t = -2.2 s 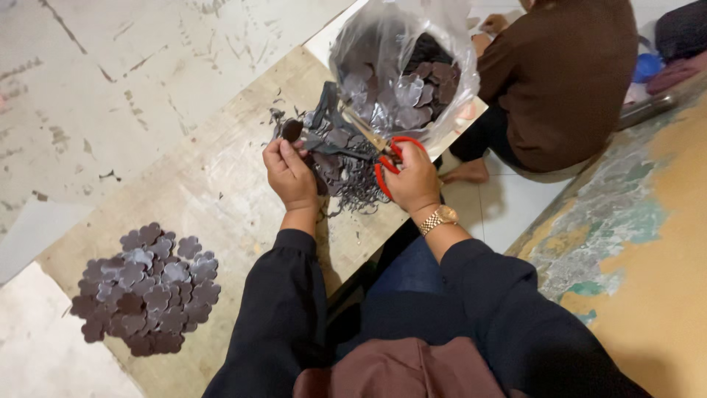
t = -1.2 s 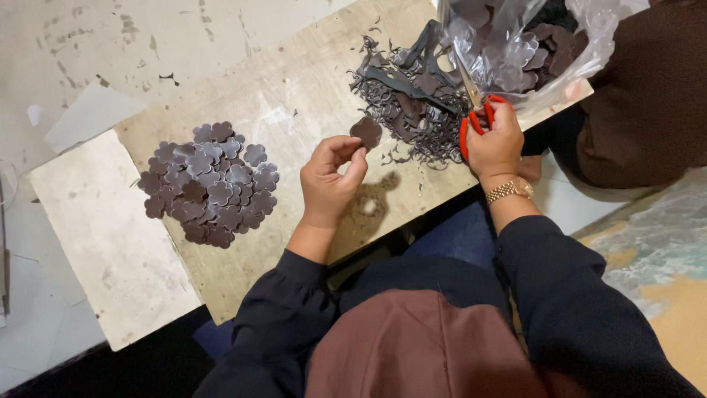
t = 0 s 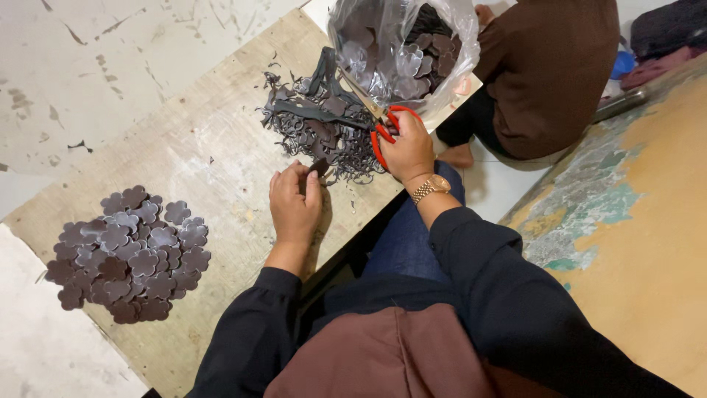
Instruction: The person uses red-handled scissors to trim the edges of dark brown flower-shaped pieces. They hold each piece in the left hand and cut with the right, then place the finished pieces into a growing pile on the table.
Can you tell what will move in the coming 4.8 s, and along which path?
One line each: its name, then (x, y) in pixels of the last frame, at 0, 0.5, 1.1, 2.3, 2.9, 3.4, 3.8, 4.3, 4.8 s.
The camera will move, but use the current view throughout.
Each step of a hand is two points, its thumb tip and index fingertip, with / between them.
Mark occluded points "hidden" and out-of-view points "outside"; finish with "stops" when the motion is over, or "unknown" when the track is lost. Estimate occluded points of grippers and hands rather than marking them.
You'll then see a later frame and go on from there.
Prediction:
red-handled scissors: (382, 117) (380, 118) (384, 120) (384, 106) (389, 110) (409, 120) (376, 139) (347, 206) (347, 210)
dark brown flower-shaped piece: (318, 168) (317, 167) (252, 137) (308, 130) (320, 172) (326, 181) (286, 174) (292, 166) (290, 164)
left hand: (318, 156)/(312, 155) (316, 157)/(310, 156) (245, 117)/(232, 116) (287, 149)/(289, 141) (301, 187)/(290, 180) (266, 188)/(259, 172) (271, 186)/(270, 177) (281, 181)/(275, 179) (288, 178)/(283, 178)
right hand: (368, 113)/(380, 96) (369, 114)/(381, 96) (373, 120)/(385, 103) (362, 139)/(364, 136) (357, 153)/(360, 147) (343, 179)/(360, 159) (341, 190)/(352, 166) (342, 239)/(326, 214) (342, 239)/(327, 223)

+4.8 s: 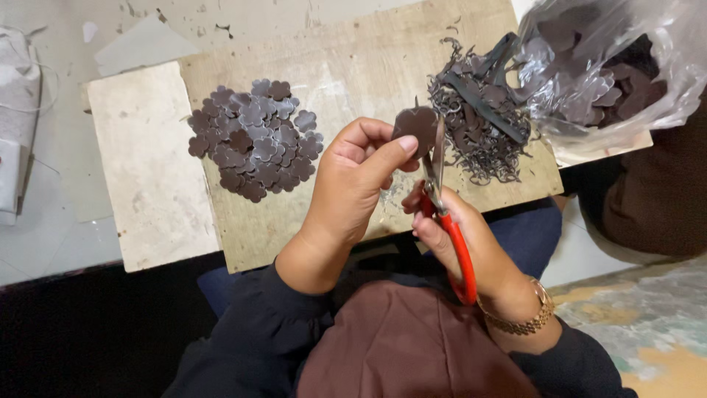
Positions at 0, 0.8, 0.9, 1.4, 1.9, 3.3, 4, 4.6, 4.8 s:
red-handled scissors: (436, 199) (431, 191) (430, 190) (424, 186) (420, 184) (419, 188) (419, 193) stops
dark brown flower-shaped piece: (415, 130) (418, 129) (418, 128) (414, 127) (407, 127) (403, 130) (399, 144) (402, 153) (400, 158)
left hand: (407, 142)/(400, 139) (412, 144)/(399, 148) (411, 145)/(400, 147) (409, 144)/(398, 146) (403, 143)/(391, 146) (398, 144)/(386, 141) (400, 150)/(391, 141) (401, 157)/(392, 150) (400, 163)/(394, 153)
right hand: (420, 221)/(409, 199) (423, 215)/(402, 195) (422, 215)/(402, 198) (419, 206)/(398, 200) (418, 201)/(398, 210) (414, 205)/(409, 219) (419, 218)/(395, 213) (425, 219)/(398, 212) (424, 218)/(397, 208)

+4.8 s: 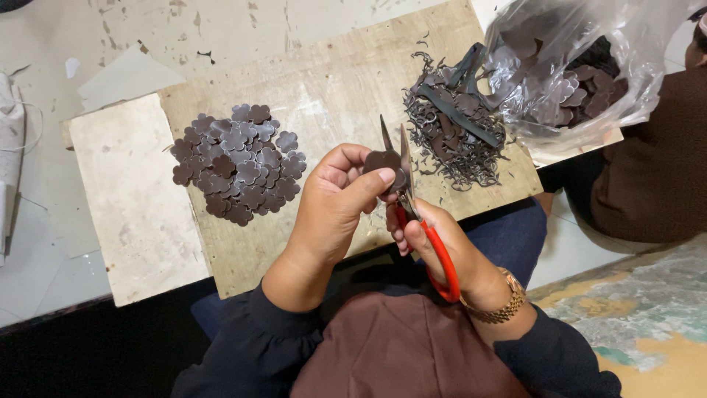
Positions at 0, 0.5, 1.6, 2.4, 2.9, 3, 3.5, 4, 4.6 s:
dark brown flower-shaped piece: (383, 170) (389, 174) (371, 171) (366, 176) (372, 164) (373, 163) (378, 164) (376, 162) (383, 165)
left hand: (383, 174)/(377, 165) (386, 173)/(383, 172) (370, 172)/(371, 163) (374, 173)/(374, 178) (379, 169)/(379, 161) (380, 169)/(380, 160) (386, 170)/(383, 165) (381, 168)/(372, 150) (391, 177)/(382, 168)
right hand: (412, 226)/(386, 219) (408, 226)/(388, 224) (408, 219)/(391, 216) (402, 233)/(402, 241) stops

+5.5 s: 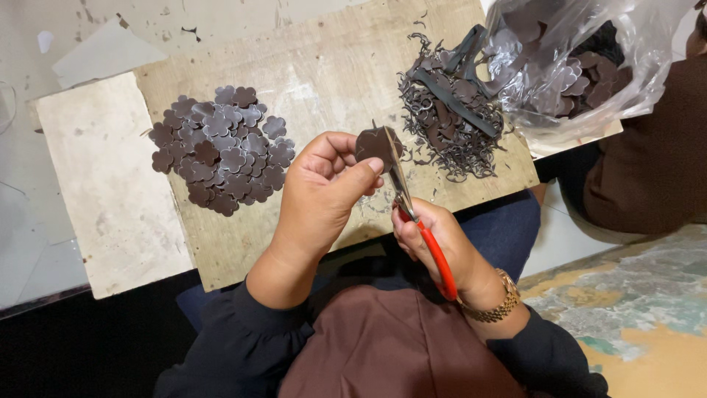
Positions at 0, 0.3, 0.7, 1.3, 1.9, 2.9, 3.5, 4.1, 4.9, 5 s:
dark brown flower-shaped piece: (378, 148) (379, 152) (377, 153) (373, 155) (369, 156) (369, 168) (370, 171) (382, 180) (374, 163) (376, 161)
left hand: (375, 163)/(368, 149) (379, 170)/(373, 155) (374, 165)/(369, 156) (375, 164)/(370, 158) (371, 164)/(367, 160) (373, 174)/(370, 166) (377, 176)/(374, 170) (383, 179)/(382, 177) (380, 168)/(375, 165) (380, 168)/(378, 159)
right hand: (404, 224)/(401, 237) (405, 232)/(400, 232) (402, 229)/(399, 234) (406, 230)/(385, 217) (406, 229)/(393, 228) (408, 240)/(396, 236) (411, 240)/(379, 217) (421, 239)/(380, 222) (397, 223)/(395, 235) (398, 220)/(395, 233)

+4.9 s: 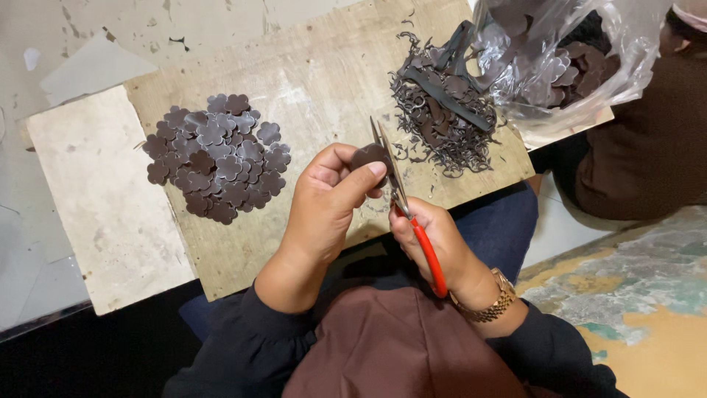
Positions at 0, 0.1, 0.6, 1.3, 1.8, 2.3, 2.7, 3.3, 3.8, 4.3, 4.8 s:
dark brown flower-shaped piece: (371, 163) (372, 160) (378, 157) (381, 162) (370, 168) (369, 168) (369, 168) (356, 161) (367, 161) stops
left hand: (377, 167)/(372, 165) (377, 168)/(375, 158) (383, 157)/(382, 159) (386, 160)/(384, 165) (371, 161)/(375, 165) (376, 163)/(378, 168) (375, 161)/(377, 166) (362, 166)/(349, 122) (371, 161)/(346, 129) (371, 160)/(347, 134) (369, 163)/(345, 136)
right hand: (397, 222)/(396, 233) (398, 218)/(395, 231) (398, 212)/(396, 228) (406, 213)/(399, 229) (413, 224)/(398, 234) (408, 228)/(402, 235) (405, 220)/(404, 236) (402, 232)/(397, 235) (399, 233)/(391, 234) (406, 222)/(396, 240) (408, 231)/(392, 237)

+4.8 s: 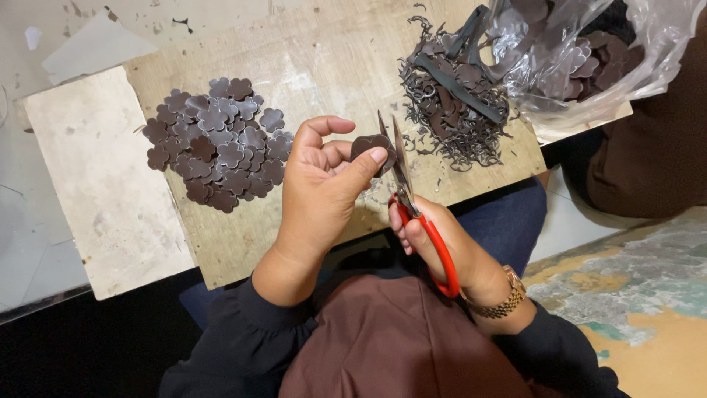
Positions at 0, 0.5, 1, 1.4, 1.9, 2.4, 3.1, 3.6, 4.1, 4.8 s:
left hand: (375, 153)/(350, 125) (378, 156)/(357, 124) (379, 158)/(383, 159) (378, 157)/(380, 161) (377, 158)/(383, 157) (379, 160)/(382, 162) (377, 162)/(377, 169) (379, 161)/(378, 162) (380, 161)/(380, 168) (380, 164)/(382, 160)
right hand: (412, 225)/(395, 230) (412, 216)/(404, 227) (414, 221)/(404, 225) (411, 219)/(408, 229) (409, 218)/(406, 230) (414, 230)/(406, 232) (411, 232)/(406, 233) (407, 225)/(407, 232) (408, 226)/(405, 231) (417, 236)/(385, 213)

